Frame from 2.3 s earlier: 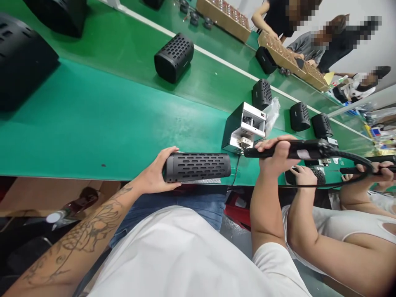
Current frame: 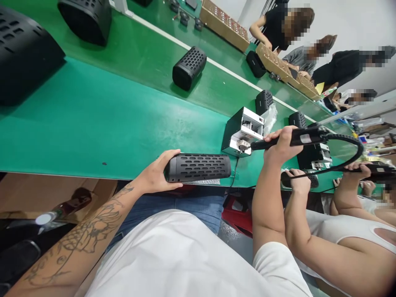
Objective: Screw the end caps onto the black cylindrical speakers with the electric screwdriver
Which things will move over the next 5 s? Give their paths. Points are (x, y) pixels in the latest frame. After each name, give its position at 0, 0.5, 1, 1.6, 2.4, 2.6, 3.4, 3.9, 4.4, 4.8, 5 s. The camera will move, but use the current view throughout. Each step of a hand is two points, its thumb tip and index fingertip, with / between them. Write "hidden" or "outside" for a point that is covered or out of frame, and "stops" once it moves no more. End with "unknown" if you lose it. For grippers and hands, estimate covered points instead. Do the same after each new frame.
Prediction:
black electric screwdriver: (290, 139) (287, 152) (213, 186) (194, 194) (289, 177) (303, 165) (278, 138) (278, 138) (306, 189) (275, 187) (273, 192)
left hand: (181, 182)/(180, 150) (181, 184)/(180, 149) (184, 186)/(182, 149) (187, 188)/(185, 150) (191, 184)/(181, 159) (195, 198)/(176, 177) (178, 161)/(200, 145) (176, 182)/(175, 155) (180, 182)/(176, 153) stops
right hand: (290, 125)/(284, 131) (283, 140)/(279, 146) (181, 200)/(184, 182) (162, 208)/(178, 195) (302, 174)/(288, 158) (309, 152)/(297, 152) (272, 129)/(268, 134) (275, 127)/(271, 132) (299, 186)/(288, 176) (264, 187)/(260, 183) (249, 191)/(253, 187)

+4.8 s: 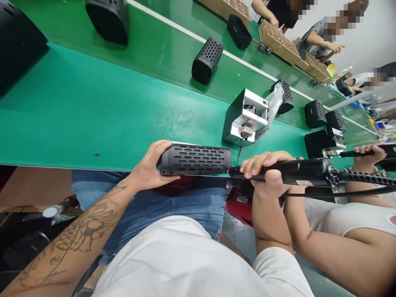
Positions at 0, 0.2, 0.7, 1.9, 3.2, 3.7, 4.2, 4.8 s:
black electric screwdriver: (283, 172) (281, 178) (273, 171) (263, 170) (299, 124) (296, 130) (212, 171) (213, 175)
black cylindrical speaker: (196, 159) (195, 159) (196, 160) (196, 158) (195, 158) (196, 159) (184, 159) (184, 160)
right hand: (270, 172)/(265, 169) (251, 177)/(256, 175) (241, 174)/(249, 171) (236, 187)/(236, 173) (285, 109)/(286, 117) (286, 116)/(284, 125) (164, 195)/(184, 168) (166, 194)/(188, 173)

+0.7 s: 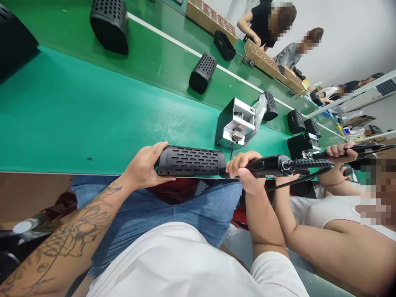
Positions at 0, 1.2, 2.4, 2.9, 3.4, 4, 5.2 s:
black electric screwdriver: (260, 167) (252, 163) (279, 128) (276, 133) (212, 163) (212, 170) hidden
black cylindrical speaker: (191, 163) (191, 161) (191, 161) (191, 161) (180, 162) (179, 163) (181, 60)
left hand: (174, 177)/(169, 144) (174, 178)/(170, 146) (174, 178)/(171, 148) (174, 179)/(171, 146) (177, 180)/(172, 147) (178, 180)/(174, 148) (188, 78)/(171, 62)
right hand: (234, 171)/(241, 169) (232, 178)/(231, 168) (267, 117)/(269, 123) (268, 122)/(268, 130) (174, 185)/(186, 165) (170, 190)/(188, 172) unknown

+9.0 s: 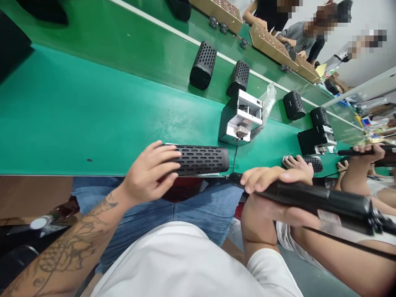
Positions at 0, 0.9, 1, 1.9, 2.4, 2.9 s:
black electric screwdriver: (306, 200) (274, 172) (274, 172) (276, 123) (260, 168) (240, 163)
left hand: (175, 175)/(183, 169) (173, 175)/(174, 147) stops
right hand: (311, 221)/(282, 173) (277, 192)/(251, 170) (276, 191)/(250, 170) (281, 113)/(271, 114) (258, 201)/(231, 160) (232, 191)/(215, 165)

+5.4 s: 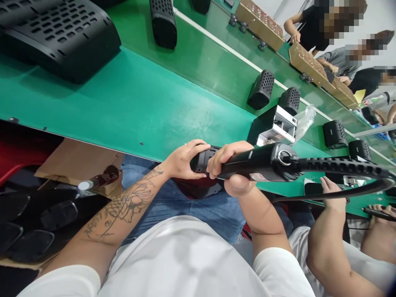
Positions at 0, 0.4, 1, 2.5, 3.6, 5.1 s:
black electric screwdriver: hidden (249, 171) (326, 135) (313, 174) (316, 141) (285, 167)
black cylindrical speaker: (207, 160) (206, 160) (220, 169) (220, 157) (220, 158) (217, 157)
left hand: (205, 174)/(211, 148) (205, 174)/(210, 147) (214, 209)/(228, 212) (229, 173)/(242, 151) (202, 165)/(204, 135) (203, 170)/(202, 136)

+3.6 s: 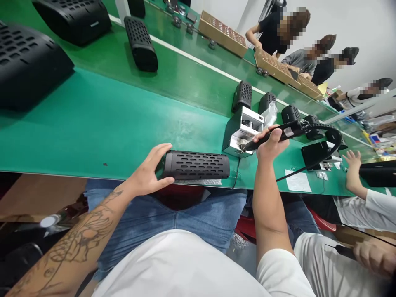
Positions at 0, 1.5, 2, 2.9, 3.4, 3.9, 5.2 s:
black electric screwdriver: (275, 135) (231, 168) (273, 133) (193, 166) (196, 167) (244, 152) (270, 144)
black cylindrical speaker: (196, 166) (193, 165) (196, 167) (182, 167) (181, 167) (191, 169) (209, 87)
left hand: (175, 176)/(173, 146) (179, 181)/(172, 146) (179, 183)/(171, 149) (183, 184)/(173, 150) (183, 184)/(174, 149) (179, 185)/(177, 155) (187, 73)/(160, 56)
right hand: (280, 124)/(269, 129) (214, 190)/(210, 173) (282, 118)/(270, 126) (169, 183)/(175, 164) (164, 190)/(176, 172) (239, 165)/(218, 148) (278, 142)/(261, 140)

